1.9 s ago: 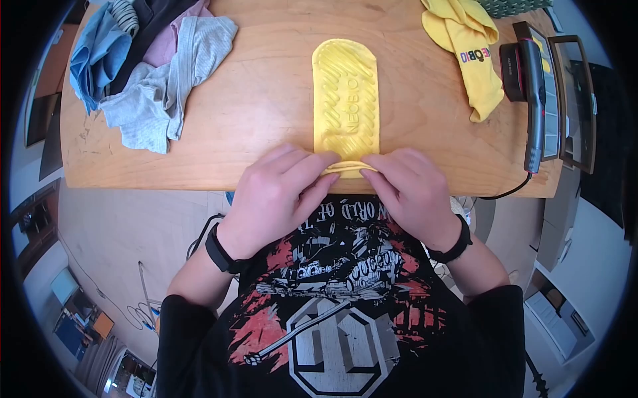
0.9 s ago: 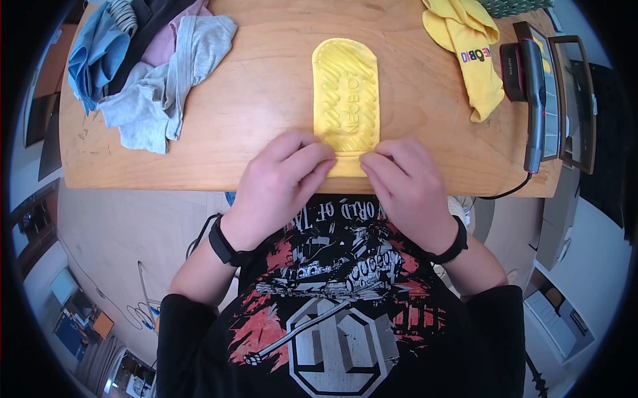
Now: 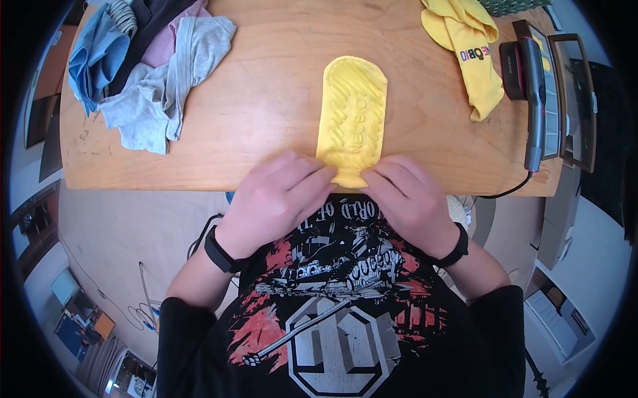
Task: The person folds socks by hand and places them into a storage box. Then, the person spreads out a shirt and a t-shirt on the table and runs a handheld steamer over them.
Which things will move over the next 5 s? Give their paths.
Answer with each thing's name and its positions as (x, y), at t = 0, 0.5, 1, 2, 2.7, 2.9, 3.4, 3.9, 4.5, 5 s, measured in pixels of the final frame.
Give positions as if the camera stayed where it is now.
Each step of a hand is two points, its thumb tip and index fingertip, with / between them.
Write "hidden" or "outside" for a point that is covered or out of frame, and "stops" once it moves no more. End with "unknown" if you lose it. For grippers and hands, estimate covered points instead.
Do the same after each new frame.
left hand: (325, 188)/(330, 171) (326, 168)/(323, 157) (325, 169)/(329, 156) (327, 173)/(325, 159) (327, 165)/(319, 148) (322, 165)/(317, 152) (321, 156)/(314, 142) (317, 158)/(320, 146) (326, 177)/(329, 160) (327, 157)/(325, 140)
right hand: (371, 193)/(370, 174) (371, 171)/(375, 159) (383, 172)/(378, 157) (380, 176)/(376, 157) (374, 166)/(373, 149) (376, 167)/(377, 151) (378, 152)/(383, 134) (381, 161)/(379, 148) (371, 178)/(372, 159) (368, 160)/(369, 140)

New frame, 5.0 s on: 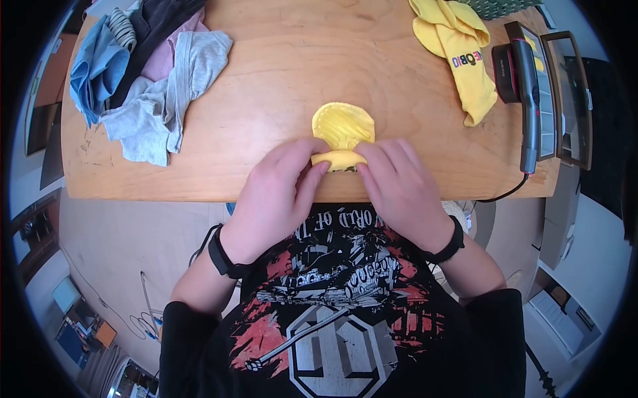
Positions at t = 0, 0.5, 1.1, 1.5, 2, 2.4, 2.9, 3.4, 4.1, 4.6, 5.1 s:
yellow sock: (342, 142) (341, 138) (341, 138) (345, 161) (345, 145) (346, 151) (342, 129) (321, 136) (315, 141) (326, 172) (326, 186)
left hand: (323, 168)/(321, 151) (323, 151)/(316, 138) (325, 169)/(328, 150) (328, 187)/(330, 169) (320, 148)/(320, 131) (324, 148)/(329, 134) (330, 136)/(338, 112) (316, 119)/(336, 118) (325, 116)/(342, 119) (343, 189)/(356, 173) (342, 203)/(353, 197)
right hand: (363, 170)/(364, 150) (364, 158)/(366, 145) (370, 165)/(372, 143) (372, 179)/(371, 160) (365, 150)/(379, 131) (363, 152)/(372, 135) (362, 141)/(365, 121) (341, 163)/(358, 148) (319, 169)/(316, 103) (352, 167)/(355, 151) (344, 177)/(348, 159)

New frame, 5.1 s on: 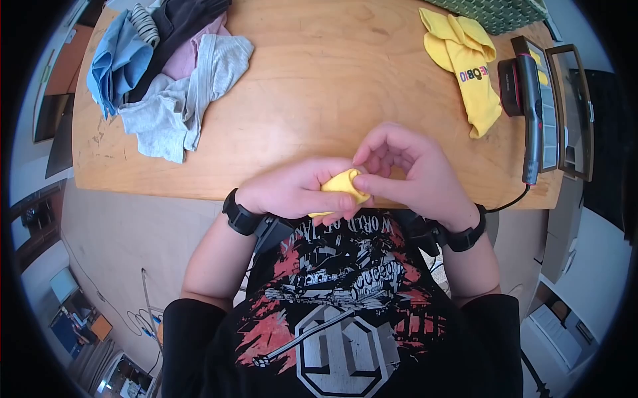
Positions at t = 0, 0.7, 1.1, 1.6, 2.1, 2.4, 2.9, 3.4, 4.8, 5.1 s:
yellow sock: (340, 189) (334, 180) (339, 145) (343, 146) (359, 163) (559, 99) (546, 94) stops
yellow sock: (476, 86) (476, 86) (476, 86) (476, 86) (476, 86) (476, 86) (476, 86) (476, 86) (379, 152) (354, 120)
left hand: (354, 205)/(365, 200) (355, 172)/(357, 187) (352, 132)/(365, 138) (360, 145)/(366, 109) (370, 181)/(375, 125) (352, 172)/(356, 131) (338, 163)/(351, 159) (341, 167)/(351, 160) (337, 121)/(370, 109) (320, 113)/(315, 83)
right hand: (357, 181)/(362, 165) (369, 163)/(370, 148) (345, 181)/(349, 122) (353, 164)/(374, 106) (398, 160)/(393, 151) (563, 107)/(560, 98) (549, 87)/(548, 95) (543, 100)/(550, 99) (408, 177)/(391, 137) (389, 177)/(395, 142)

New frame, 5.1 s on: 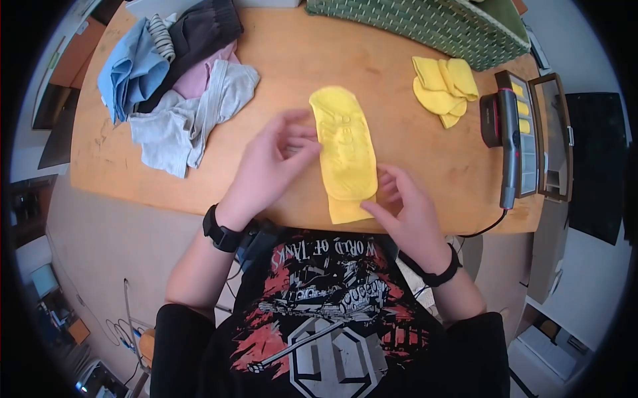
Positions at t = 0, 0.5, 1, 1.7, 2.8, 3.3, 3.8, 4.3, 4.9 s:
yellow sock: (345, 152) (343, 158) (339, 167) (339, 159) (348, 168) (348, 168) (344, 168) stops
left hand: (316, 145)/(313, 118) (328, 213)/(336, 205) (322, 238)/(330, 215) (329, 208)/(326, 201) (323, 214)/(324, 203) (325, 195)/(321, 188) (321, 212)/(328, 198) (324, 210)/(323, 200) (324, 192)/(323, 182)
right hand: (373, 204)/(380, 173) (370, 216)/(368, 203) (369, 232)/(361, 219) (364, 205)/(366, 196) (364, 220)/(363, 206) (366, 206)/(367, 196) (364, 220)/(366, 201) (365, 214)/(368, 203) (367, 199)/(374, 192)

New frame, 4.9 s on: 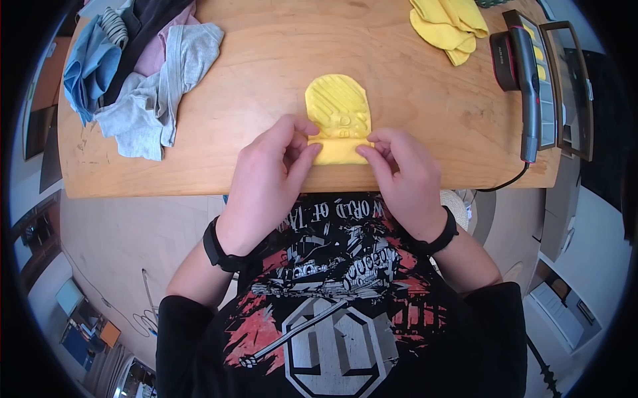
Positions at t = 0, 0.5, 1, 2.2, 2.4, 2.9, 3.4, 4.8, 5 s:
yellow sock: (338, 123) (339, 150) (340, 139) (339, 158) (338, 147) (338, 138) (331, 162) (307, 118) (309, 113)
left hand: (313, 149)/(311, 137) (312, 190)/(321, 172) (321, 155)/(314, 145) (320, 181)/(322, 163) (319, 165)/(311, 149) (313, 137)/(315, 120) (315, 143)/(315, 135) (304, 87)/(332, 100) (299, 86)/(336, 91)
right hand: (367, 152)/(375, 143) (368, 193)/(364, 171) (367, 156)/(373, 142) (370, 181)/(370, 161) (363, 163)/(367, 143) (357, 133)/(368, 114) (348, 162)/(358, 154) (341, 147)/(341, 100) (330, 155)/(323, 111)

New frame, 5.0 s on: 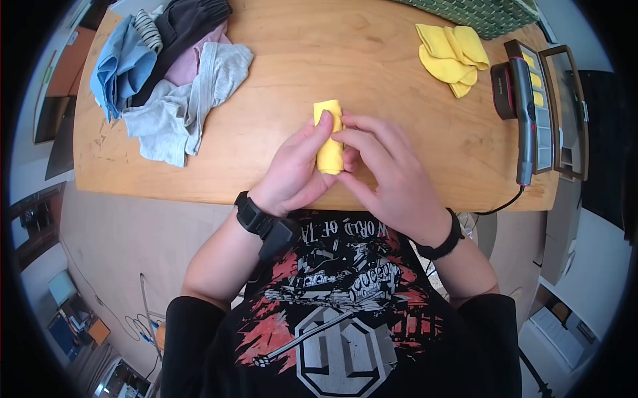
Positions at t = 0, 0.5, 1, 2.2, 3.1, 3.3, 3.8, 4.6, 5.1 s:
yellow sock: (329, 137) (343, 146) (379, 144) (540, 119) stops
yellow sock: (454, 45) (454, 45) (454, 45) (454, 45) (456, 38) (474, 44) (444, 107) (371, 124) (360, 132)
left hand: (321, 113)/(353, 119) (349, 133)/(368, 116) (364, 181)/(370, 133) (310, 154)/(326, 151) (311, 156)/(325, 150) (315, 155)/(330, 150) (316, 172)/(321, 115) (343, 175)/(356, 160) (336, 201)/(352, 179)
right hand: (345, 175)/(343, 137) (357, 161)/(370, 129) (399, 133)/(395, 133) (544, 119)/(549, 120) (490, 52)/(494, 47) (514, 34)/(512, 36) (517, 45)/(492, 38) (402, 172)/(402, 162) (393, 198)/(390, 183)

